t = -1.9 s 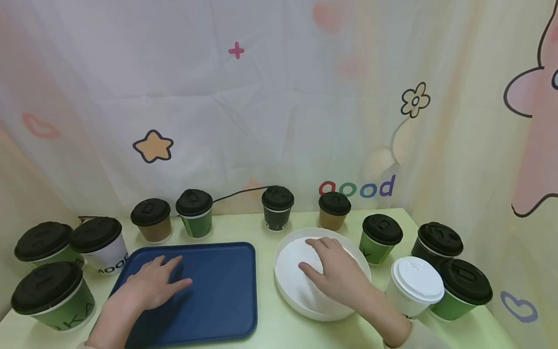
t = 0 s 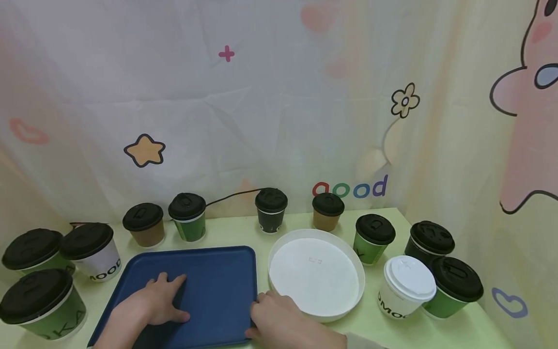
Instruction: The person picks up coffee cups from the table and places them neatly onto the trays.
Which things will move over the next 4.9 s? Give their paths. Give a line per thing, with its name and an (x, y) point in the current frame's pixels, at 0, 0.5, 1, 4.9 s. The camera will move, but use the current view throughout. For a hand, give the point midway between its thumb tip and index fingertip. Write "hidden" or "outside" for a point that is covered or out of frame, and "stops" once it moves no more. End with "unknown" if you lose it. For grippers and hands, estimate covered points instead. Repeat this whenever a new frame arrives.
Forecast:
left hand: (196, 290) (202, 295) (204, 294) (75, 345)
right hand: (256, 318) (263, 323) stops

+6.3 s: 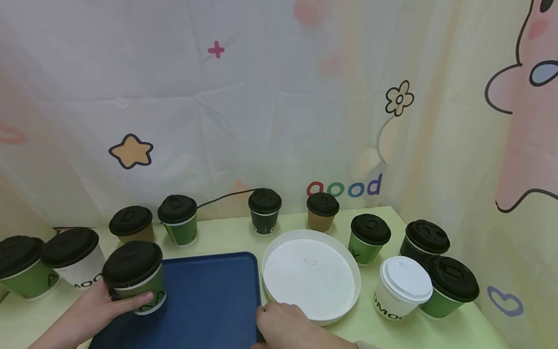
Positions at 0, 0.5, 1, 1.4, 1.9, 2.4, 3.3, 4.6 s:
green cup with black lid: (136, 276) (185, 269) (209, 261) (219, 256) (226, 251) stops
left hand: (155, 266) (201, 264) (224, 256) (233, 255) (239, 249) (230, 256) (148, 243) (83, 258)

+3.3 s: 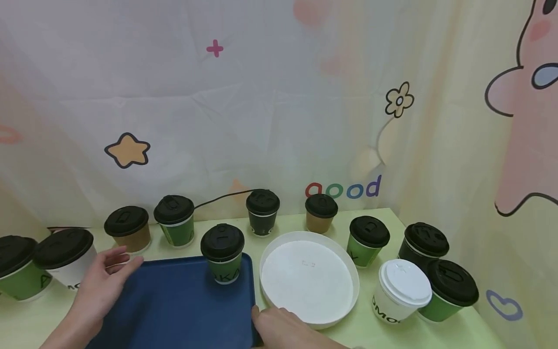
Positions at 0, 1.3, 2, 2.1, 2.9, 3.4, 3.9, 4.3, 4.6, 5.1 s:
white cup with black lid: (67, 258) (67, 258) (70, 256) (71, 257) (95, 250) (141, 254) (163, 257) (174, 258) stops
left hand: (144, 244) (77, 259) (80, 248) (81, 247) (114, 235) (156, 241) (176, 248) (189, 247) (190, 246) (181, 259)

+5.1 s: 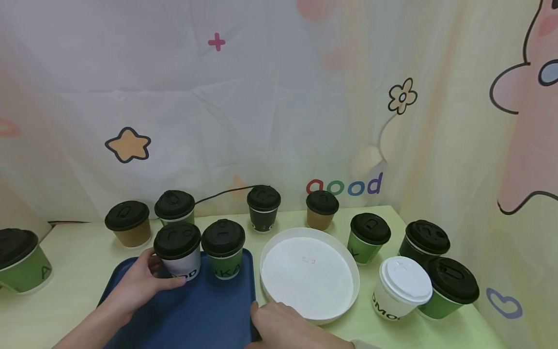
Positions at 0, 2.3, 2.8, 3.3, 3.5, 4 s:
green cup with black lid: (21, 260) (20, 257) (23, 254) (29, 254) (38, 249) (73, 243)
left hand: (181, 254) (29, 251) (31, 251) (38, 242) (51, 237) (97, 229)

